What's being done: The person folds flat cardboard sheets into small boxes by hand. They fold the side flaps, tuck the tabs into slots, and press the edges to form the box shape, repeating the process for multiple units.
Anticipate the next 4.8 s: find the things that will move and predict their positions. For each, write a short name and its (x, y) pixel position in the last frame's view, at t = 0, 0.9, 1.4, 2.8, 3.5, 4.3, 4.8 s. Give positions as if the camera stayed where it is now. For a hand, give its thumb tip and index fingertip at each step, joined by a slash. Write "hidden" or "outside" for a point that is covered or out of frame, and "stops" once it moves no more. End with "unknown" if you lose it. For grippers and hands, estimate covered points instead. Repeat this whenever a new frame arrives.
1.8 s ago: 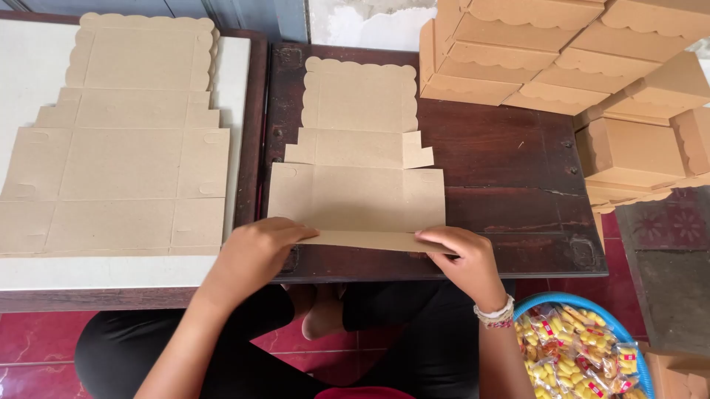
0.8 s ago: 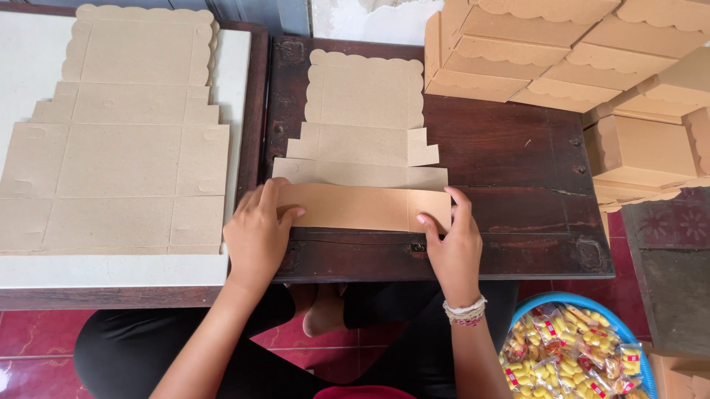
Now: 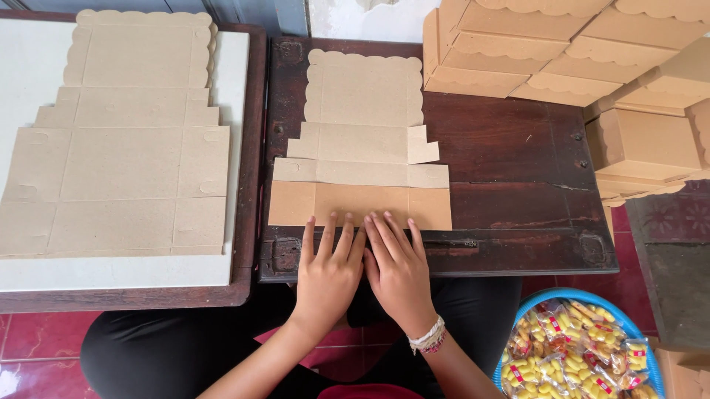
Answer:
flat brown cardboard box blank with scalloped lid: (362, 158) (363, 158) (362, 159) (358, 161) (361, 185) (454, 214) (453, 197)
left hand: (356, 247)/(366, 226) (330, 238)/(327, 225) (311, 235)/(310, 228) (306, 232)/(304, 218) (354, 273)/(378, 277) (330, 249)/(330, 258) (353, 278)/(380, 252)
right hand: (366, 247)/(363, 218) (387, 239)/(378, 232) (427, 240)/(414, 236) (436, 226)/(454, 216) (430, 269)/(454, 244) (499, 251)/(497, 259) (508, 262)/(485, 236)

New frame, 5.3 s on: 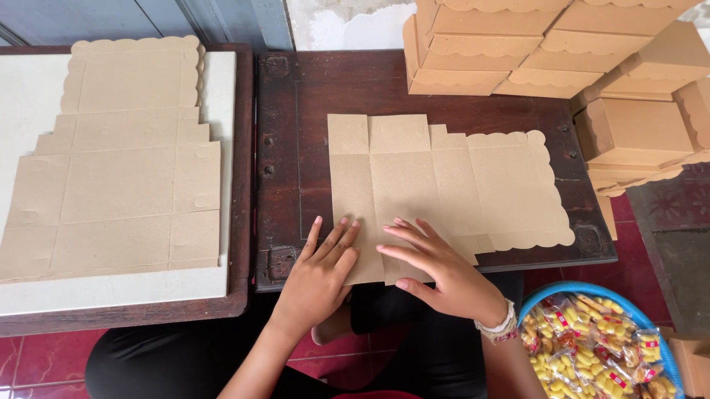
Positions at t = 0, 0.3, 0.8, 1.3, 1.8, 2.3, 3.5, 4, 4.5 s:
left hand: (355, 271)/(352, 260) (350, 260)/(353, 252) (357, 236)/(349, 221) (356, 228)/(331, 228) (353, 227)/(327, 205) (334, 222)/(342, 201) (337, 224)/(346, 201) (321, 233)/(345, 202) (326, 230)/(343, 205)
right hand: (396, 281)/(377, 249) (391, 277)/(382, 230) (374, 238)/(377, 224) (370, 233)/(381, 191) (366, 239)/(372, 195) (356, 237)/(375, 182) (361, 239)/(367, 188) (343, 242)/(351, 184) (341, 241)/(351, 185)

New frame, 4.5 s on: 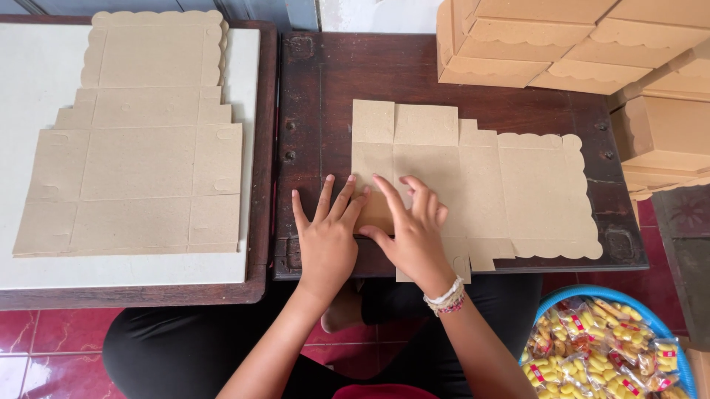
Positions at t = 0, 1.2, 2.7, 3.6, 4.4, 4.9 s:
flat brown cardboard box blank with scalloped lid: (466, 191) (479, 200) (435, 216) (385, 186) (367, 174) (371, 173)
left hand: (347, 221)/(366, 196) (385, 246)/(407, 225) (430, 349)/(430, 272) (292, 244)/(320, 239) (410, 250)/(444, 229) (435, 240)/(444, 217)
right hand: (362, 233)/(376, 176) (479, 232)/(479, 207) (438, 267)/(447, 240) (453, 275)/(465, 230) (490, 253)/(461, 240) (483, 220)/(498, 195)

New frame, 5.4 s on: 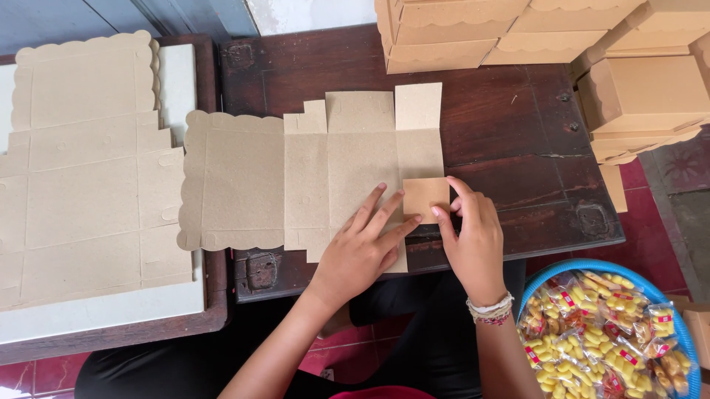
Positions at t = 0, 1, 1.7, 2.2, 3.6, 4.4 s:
left hand: (394, 241)/(416, 222) (418, 245)/(412, 222) (403, 237)/(409, 220) (403, 238)/(402, 202) (403, 237)/(406, 208) (374, 226)/(377, 191)
right hand: (437, 208)/(450, 181) (421, 214)/(432, 179) (430, 217)/(443, 177) (398, 222)/(418, 163) (429, 219)/(451, 165) (431, 233)/(432, 214)

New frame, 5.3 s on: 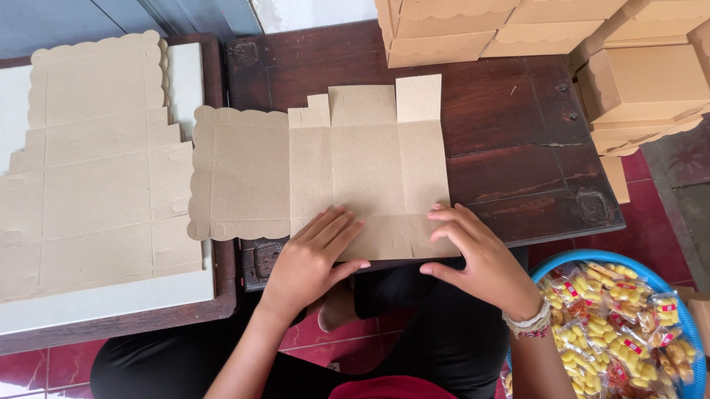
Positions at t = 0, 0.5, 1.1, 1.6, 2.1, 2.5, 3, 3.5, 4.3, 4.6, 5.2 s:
flat brown cardboard box blank with scalloped lid: (328, 172) (327, 171) (346, 216) (348, 231) (353, 210) (351, 209) (355, 206) (342, 210) (352, 208) stops
left hand: (367, 263)/(363, 225) (363, 254)/(360, 228) (290, 255)/(327, 272) (275, 243)/(300, 252) (281, 296)/(294, 259) (318, 352)/(333, 285) (304, 343)/(309, 314) (231, 257)/(262, 270) (293, 212)/(259, 201) (294, 204)/(262, 193) (298, 199)/(267, 183)
right hand: (423, 269)/(433, 243) (422, 275)/(418, 229) (532, 301)/(557, 192) (466, 257)/(453, 235) (423, 268)/(404, 246) (438, 252)/(406, 238) (446, 291)/(418, 243) (429, 245)/(416, 218) (429, 191)/(440, 188) (424, 188)/(442, 176) (394, 197)/(409, 164)

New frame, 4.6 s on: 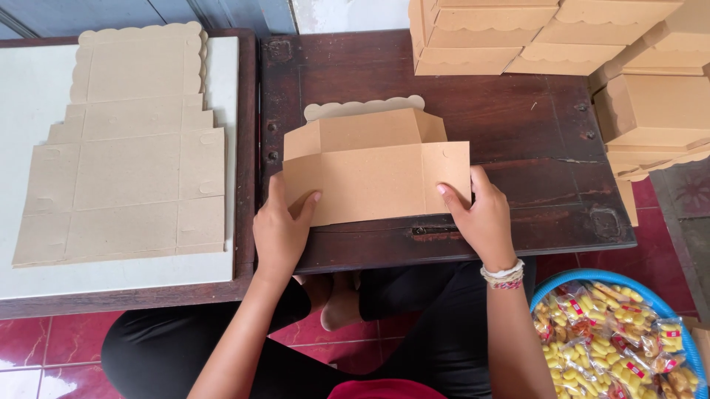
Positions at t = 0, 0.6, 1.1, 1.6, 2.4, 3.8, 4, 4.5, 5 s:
flat brown cardboard box blank with scalloped lid: (371, 202) (371, 200) (373, 199) (373, 199) (371, 199) (369, 200) (371, 200) (380, 200) (399, 216)
left hand: (317, 196)/(287, 182) (321, 192)/(293, 173) (353, 215)/(290, 163) (354, 217)/(292, 165) (342, 218)/(287, 169) (313, 198)/(294, 170) (313, 198)/(295, 172) (311, 205)/(282, 204) (250, 218)/(235, 182)
right hand: (443, 191)/(461, 181) (414, 198)/(432, 166) (354, 209)/(375, 163) (382, 212)/(397, 169) (415, 211)/(451, 158) (403, 212)/(431, 164) (423, 203)/(462, 162) (481, 222)/(493, 214) (413, 332)/(408, 335)

